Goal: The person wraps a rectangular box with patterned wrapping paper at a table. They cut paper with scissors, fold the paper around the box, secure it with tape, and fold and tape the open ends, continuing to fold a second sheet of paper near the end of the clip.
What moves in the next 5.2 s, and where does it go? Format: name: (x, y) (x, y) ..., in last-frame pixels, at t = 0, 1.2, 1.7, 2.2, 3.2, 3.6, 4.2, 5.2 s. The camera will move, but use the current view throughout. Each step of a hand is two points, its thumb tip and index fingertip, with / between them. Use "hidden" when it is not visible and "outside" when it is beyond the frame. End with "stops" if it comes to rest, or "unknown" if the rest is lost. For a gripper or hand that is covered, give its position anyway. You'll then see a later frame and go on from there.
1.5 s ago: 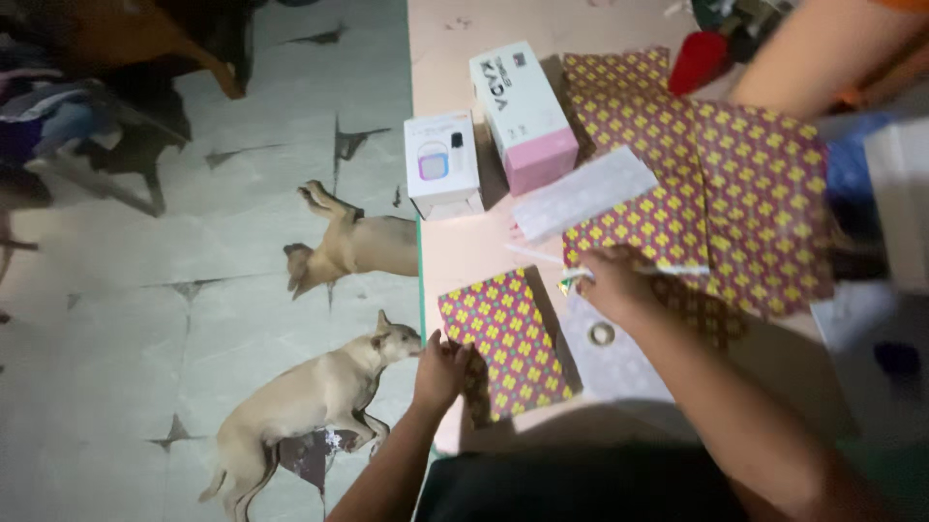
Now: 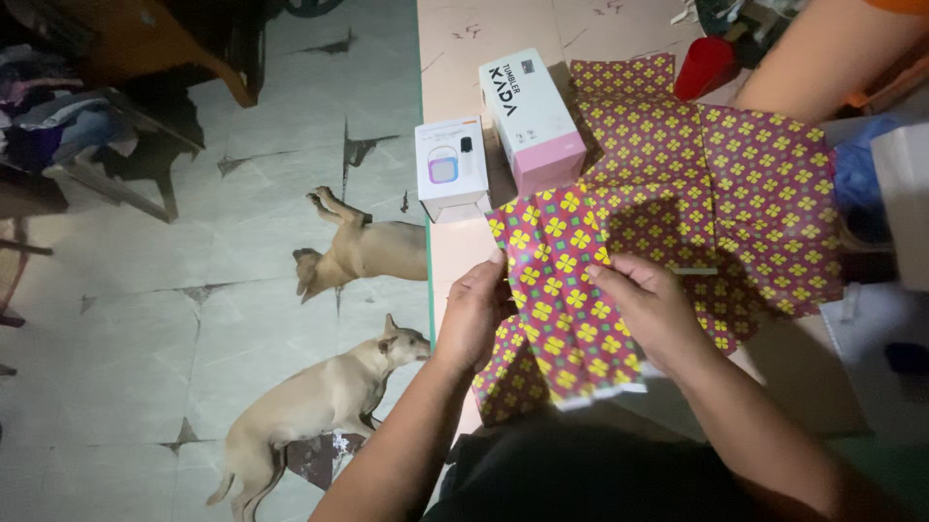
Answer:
patterned wrapping paper strip: (568, 294) (547, 329) (544, 320) (552, 290) (547, 293) (552, 296) (545, 307) (539, 303)
left hand: (494, 256)/(524, 272) (502, 290)/(500, 275) (482, 257)/(506, 260) (520, 281)/(518, 266) (516, 277)/(517, 260) (523, 282)/(529, 270) (518, 280)/(515, 267) (515, 261)/(516, 254)
right hand: (595, 273)/(578, 273) (553, 283)/(542, 287) (560, 267)/(550, 272) (549, 280)/(547, 265) (547, 272)/(544, 263) (546, 271)/(548, 261) (549, 280)/(539, 269) (528, 309)/(540, 246)

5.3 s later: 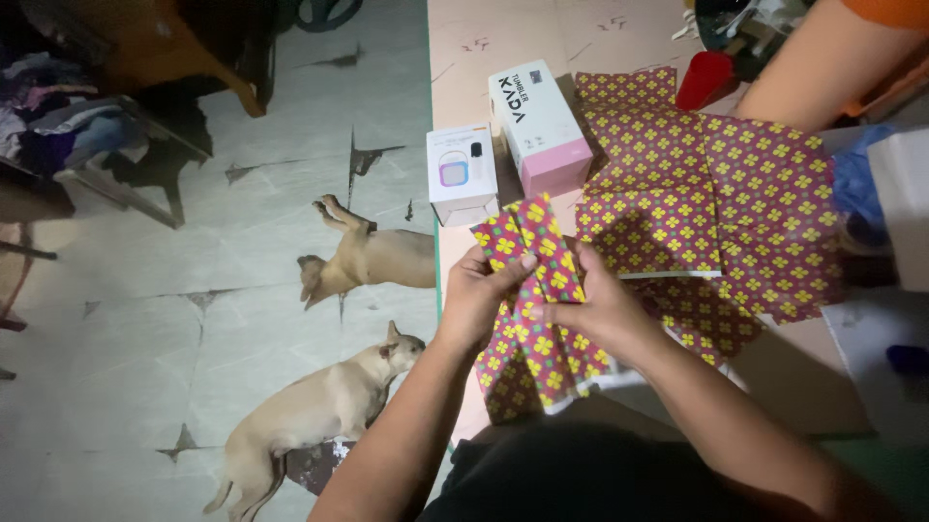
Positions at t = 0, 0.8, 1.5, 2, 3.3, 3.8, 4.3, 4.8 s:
patterned wrapping paper strip: (541, 299) (514, 267) (534, 271) (533, 276) (527, 258) (528, 263) (524, 278) (519, 294)
left hand: (528, 260)/(526, 253) (516, 263)/(513, 245) (533, 274)/(532, 259) (534, 274)/(532, 254) (536, 283)/(539, 269) (541, 286)/(539, 264) (519, 260)/(527, 250) (481, 223)/(484, 223)
right hand: (537, 309)/(551, 245) (536, 327)/(550, 242) (556, 281)/(552, 264) (566, 267)/(559, 260) (567, 282)/(564, 261) (553, 301)/(547, 270) (551, 314)/(561, 256) (549, 326)/(546, 278)

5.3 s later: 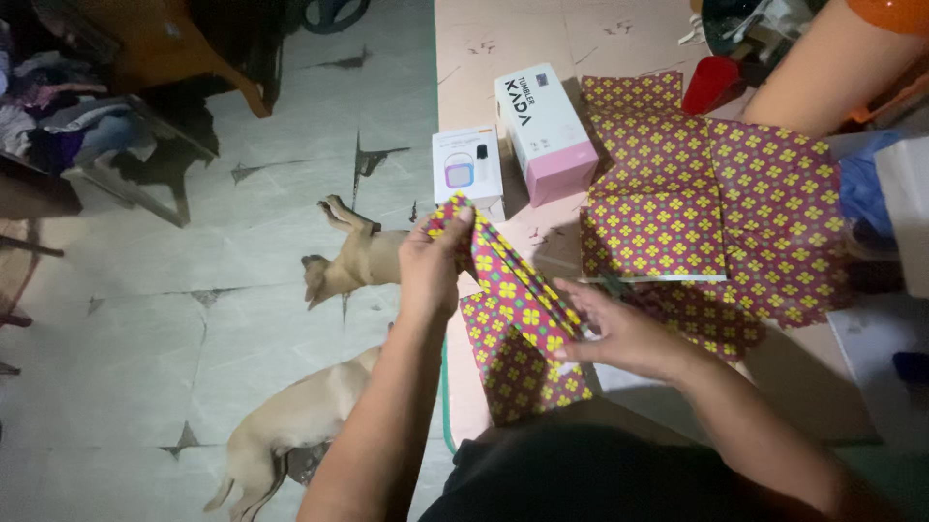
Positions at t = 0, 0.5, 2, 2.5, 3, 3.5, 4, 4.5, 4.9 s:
patterned wrapping paper strip: (514, 281) (554, 271) (561, 263) (555, 276) (545, 279) (526, 278) (531, 316) (513, 340) (516, 340)
left hand: (462, 213)/(463, 212) (508, 239)/(512, 229) (546, 275)/(541, 259) (539, 263)/(547, 258) (530, 247)/(543, 239) (503, 241)/(503, 221) (458, 305)/(458, 307) (451, 357)/(450, 356) (505, 367)/(488, 335)
right hand: (560, 353)/(556, 276) (560, 282)/(558, 267) (565, 280)/(560, 264) (559, 288)/(553, 273) (545, 313)/(538, 299) (549, 349)/(544, 339) (596, 329)/(590, 316) (575, 335)/(569, 327) (569, 336)/(568, 335)

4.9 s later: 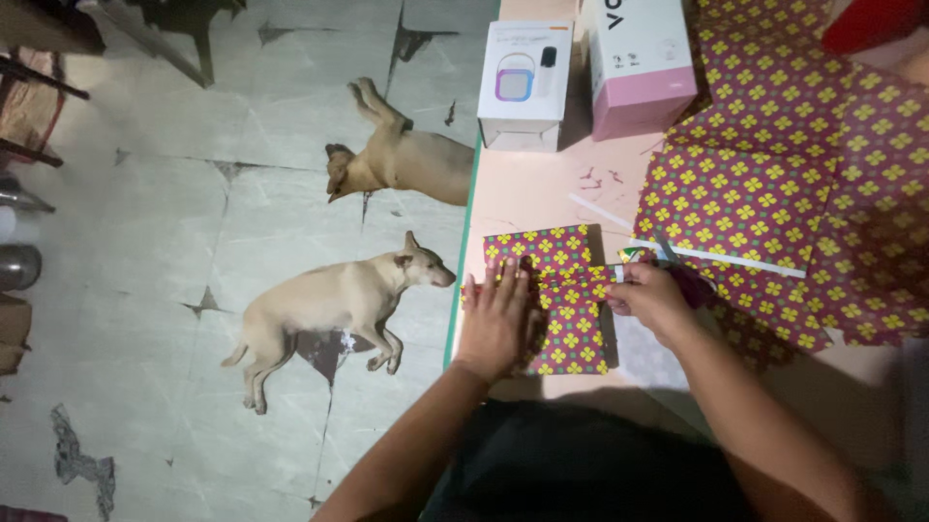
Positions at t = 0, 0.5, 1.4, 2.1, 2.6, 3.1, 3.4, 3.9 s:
left hand: (531, 312)/(519, 274) (543, 315)/(524, 271) (527, 307)/(489, 265) (503, 303)/(476, 279) (504, 296)/(492, 286) (502, 294)/(501, 298) (502, 294)/(499, 292) (504, 287)/(500, 283)
right hand: (609, 287)/(608, 285) (615, 292)/(633, 252) (553, 326)/(591, 273) (554, 324)/(593, 272) (589, 298)/(597, 268) (587, 297)/(600, 268) (587, 295)/(599, 270) (594, 288)/(605, 272)

